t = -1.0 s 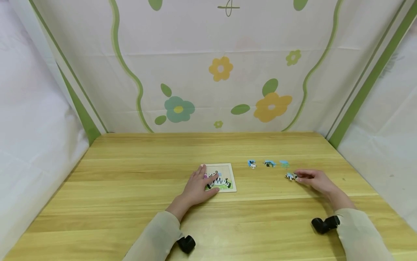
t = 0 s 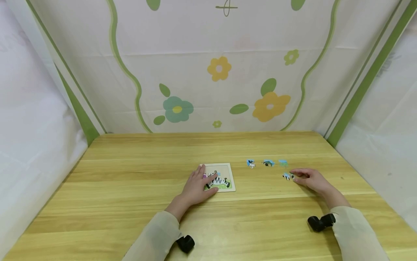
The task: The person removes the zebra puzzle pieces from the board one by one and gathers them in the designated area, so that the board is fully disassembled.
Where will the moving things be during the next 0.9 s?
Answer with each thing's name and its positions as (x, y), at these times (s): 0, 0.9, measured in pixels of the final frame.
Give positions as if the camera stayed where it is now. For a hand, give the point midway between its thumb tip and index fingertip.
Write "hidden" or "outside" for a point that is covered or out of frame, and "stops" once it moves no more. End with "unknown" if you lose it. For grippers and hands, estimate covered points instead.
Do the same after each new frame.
right hand: (294, 176) (283, 160)

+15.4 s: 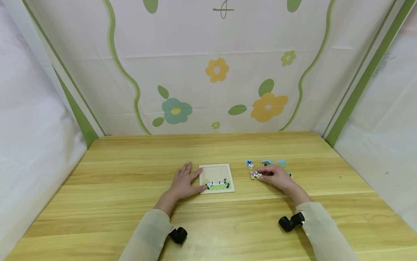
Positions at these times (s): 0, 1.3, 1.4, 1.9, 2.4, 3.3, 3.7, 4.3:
right hand: (258, 175) (257, 176) (257, 175) (259, 173) (245, 174) (227, 187) stops

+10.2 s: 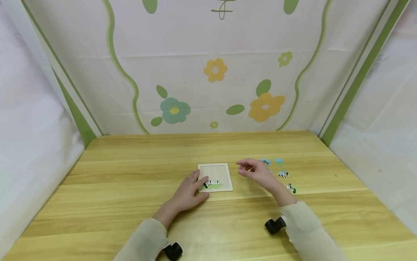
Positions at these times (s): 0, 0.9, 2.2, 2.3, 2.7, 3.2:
right hand: (238, 169) (216, 186) stops

